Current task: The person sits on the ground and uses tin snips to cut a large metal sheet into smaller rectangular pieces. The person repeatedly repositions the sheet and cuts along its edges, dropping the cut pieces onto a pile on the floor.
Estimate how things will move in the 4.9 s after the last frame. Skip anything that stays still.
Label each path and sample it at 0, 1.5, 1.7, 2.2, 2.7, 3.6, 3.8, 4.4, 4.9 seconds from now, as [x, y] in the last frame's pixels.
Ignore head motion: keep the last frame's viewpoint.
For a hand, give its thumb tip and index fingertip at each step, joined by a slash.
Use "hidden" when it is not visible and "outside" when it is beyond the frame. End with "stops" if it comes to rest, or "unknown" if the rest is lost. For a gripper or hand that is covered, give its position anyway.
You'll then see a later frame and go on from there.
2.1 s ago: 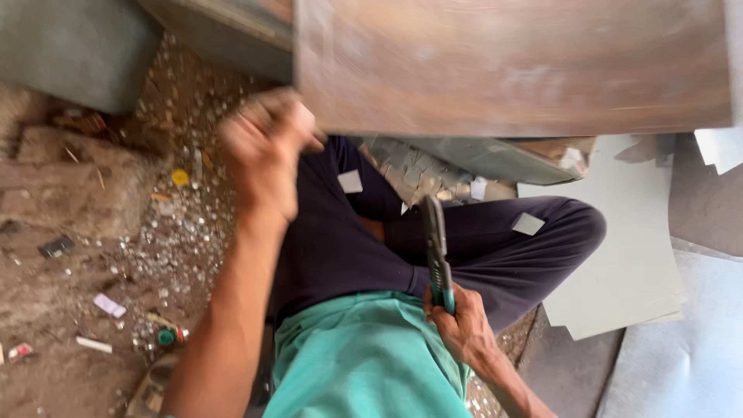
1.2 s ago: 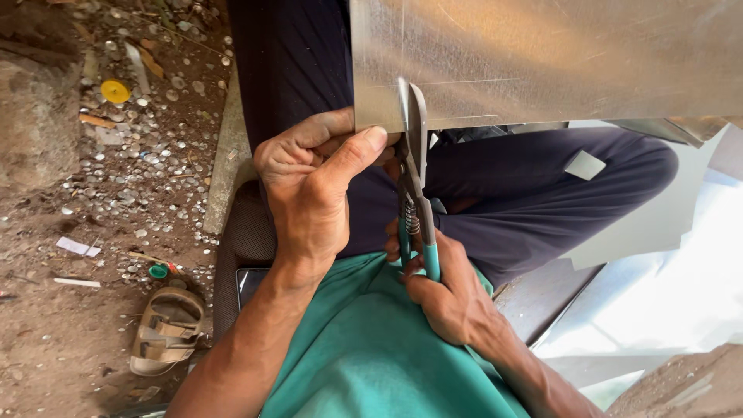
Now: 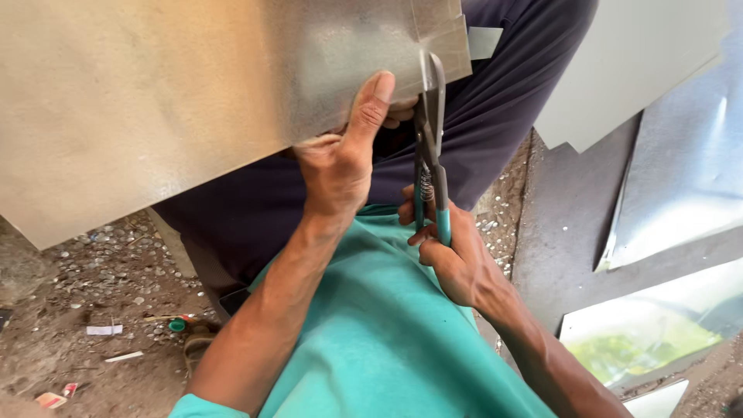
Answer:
tin snips with teal handles: [432, 157] [396, 163] [359, 164] [368, 151] [453, 165] [469, 150] [485, 154] [479, 162] [378, 161]
large metal sheet: [209, 87] [332, 5] [322, 13] [314, 20] [304, 24] [287, 48] [294, 29] [231, 17] outside
left hand: [385, 89]/[379, 77] [227, 143]/[243, 135] [233, 133]/[246, 127] [244, 136]/[256, 137] [317, 63]/[317, 136] [456, 77]/[455, 61] [455, 69]/[449, 66] [16, 142]/[48, 59] [259, 113]/[266, 104]
right hand: [431, 250]/[408, 194] [443, 250]/[406, 222] [402, 256]/[360, 217] [398, 231]/[394, 228] [460, 242]/[427, 192] [436, 224]/[430, 219] [485, 219]/[482, 218] [473, 222]/[465, 222] [417, 257]/[371, 218]

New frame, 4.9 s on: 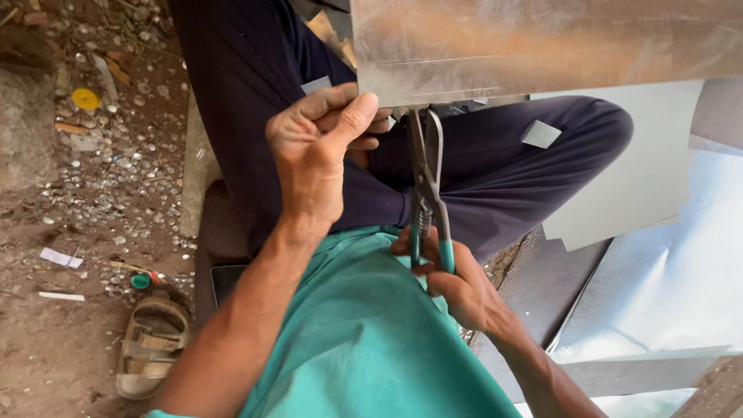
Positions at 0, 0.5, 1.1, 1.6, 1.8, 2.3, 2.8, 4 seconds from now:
tin snips with teal handles: [427, 192] [428, 172] [443, 197] [474, 206] [481, 197] [474, 202] [466, 192] [408, 169]
large metal sheet: [540, 46] [522, 51] [473, 54] [364, 63] [370, 61] [386, 50] [341, 47] [475, 37]
left hand: [363, 112]/[368, 107] [378, 114]/[387, 110] [359, 28]/[370, 86] [488, 134]/[486, 126] [478, 135]/[478, 130] [493, 117]/[485, 107] [332, 85]/[350, 66] [358, 109]/[358, 107]
right hand: [439, 288]/[401, 241] [437, 265]/[407, 222] [483, 275]/[453, 247] [446, 285]/[437, 229] [454, 275]/[448, 228] [479, 263]/[477, 262] [471, 260]/[467, 264] [416, 258]/[392, 214]

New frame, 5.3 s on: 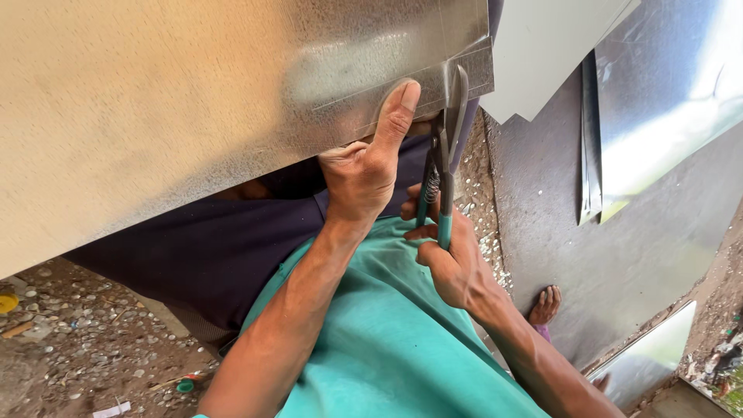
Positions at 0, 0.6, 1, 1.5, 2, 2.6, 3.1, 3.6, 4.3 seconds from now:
tin snips with teal handles: [443, 160] [456, 166] [429, 185] [420, 174] [401, 167] [393, 158] [372, 138] [230, 185] [239, 162]
large metal sheet: [221, 99] [195, 79] [29, 38] outside hidden hidden hidden hidden hidden
left hand: [410, 103]/[403, 85] [388, 110]/[372, 86] [367, 166]/[358, 122] [236, 146]/[229, 133] outside unknown
right hand: [428, 251]/[411, 194] [488, 222]/[490, 214] [448, 239]/[444, 237] [446, 232]/[439, 230] [420, 234]/[413, 230] [416, 217]/[406, 210] [414, 203]/[405, 202] [301, 282]/[253, 230] [295, 245]/[290, 242]

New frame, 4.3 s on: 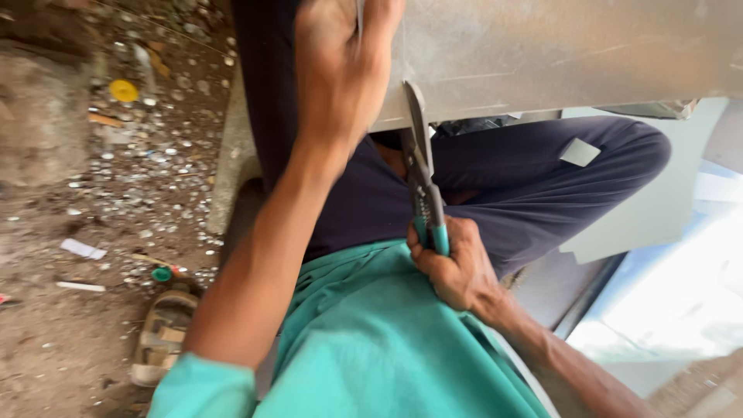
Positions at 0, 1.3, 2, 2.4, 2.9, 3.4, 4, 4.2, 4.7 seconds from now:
tin snips with teal handles: [423, 174] [513, 216] [503, 233] [468, 231] [457, 198] [479, 200] [540, 243] [551, 237] [534, 251]
large metal sheet: [551, 56] [499, 110] [467, 110] [572, 124] [541, 105] [518, 105] [500, 105] [518, 111] [564, 111]
left hand: outside/[377, 44] [544, 164]/[544, 151] [401, 126]/[420, 104] [413, 145]/[419, 145] [418, 150]/[418, 146] unknown
right hand: [421, 255]/[415, 250] [483, 280]/[474, 268] [502, 291]/[496, 292] [475, 317]/[447, 275] [463, 291]/[437, 247] [492, 291]/[473, 270] [492, 307]/[494, 254] [497, 303]/[498, 254] [521, 306]/[521, 302]

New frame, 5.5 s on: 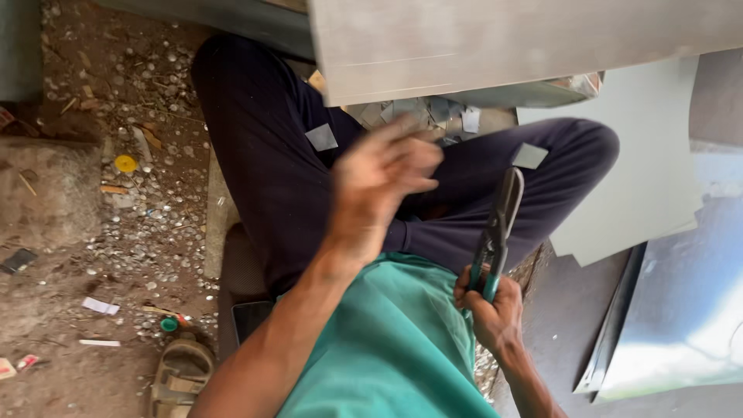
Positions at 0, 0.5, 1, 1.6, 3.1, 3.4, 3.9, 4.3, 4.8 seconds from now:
tin snips with teal handles: [497, 236] [393, 205] [388, 191] [447, 224] [457, 221] [430, 224] [398, 216] [390, 192] [423, 209]
large metal sheet: [511, 41] [431, 67] [414, 75] [336, 89] [316, 101] [421, 90] [405, 80] [409, 89] [422, 92]
left hand: [402, 141]/[401, 119] [316, 150]/[325, 148] [319, 156]/[326, 151] [365, 134]/[368, 148] [241, 118]/[260, 92] [295, 143]/[304, 144] [324, 152]/[327, 147] [333, 160]/[334, 152] [326, 74]/[343, 110]
right hand: [470, 290]/[460, 279] [411, 290]/[372, 248] [407, 270]/[389, 253] [462, 289]/[432, 247] [462, 279]/[456, 280] [440, 294]/[420, 275] [406, 290]/[377, 246] [406, 267]/[385, 245] [448, 279]/[421, 256]

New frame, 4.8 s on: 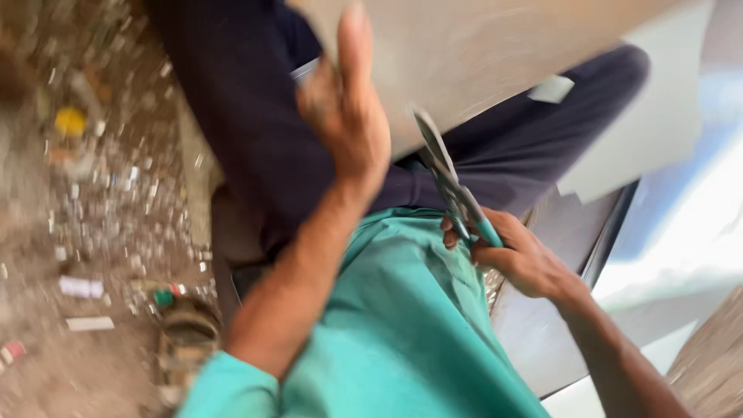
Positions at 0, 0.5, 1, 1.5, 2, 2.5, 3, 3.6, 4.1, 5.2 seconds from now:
tin snips with teal handles: [450, 183] [511, 189] [510, 185] [516, 202] [461, 196] [426, 196] [411, 168] [414, 125] [430, 158] [353, 160]
large metal sheet: [476, 52] [399, 47] [396, 57] [369, 33] outside hidden hidden hidden hidden hidden
left hand: [349, 26]/[367, 73] [526, 119]/[526, 106] [519, 123]/[520, 113] [544, 128]/[524, 108] [373, 144]/[342, 81] unknown
right hand: [478, 262]/[447, 236] [473, 264]/[469, 209] [479, 257]/[468, 224] [514, 256]/[512, 249] [449, 255]/[442, 247] [411, 235]/[412, 232] [415, 222]/[412, 217] [417, 226]/[411, 219] [423, 220]/[416, 212] [389, 257]/[342, 206]

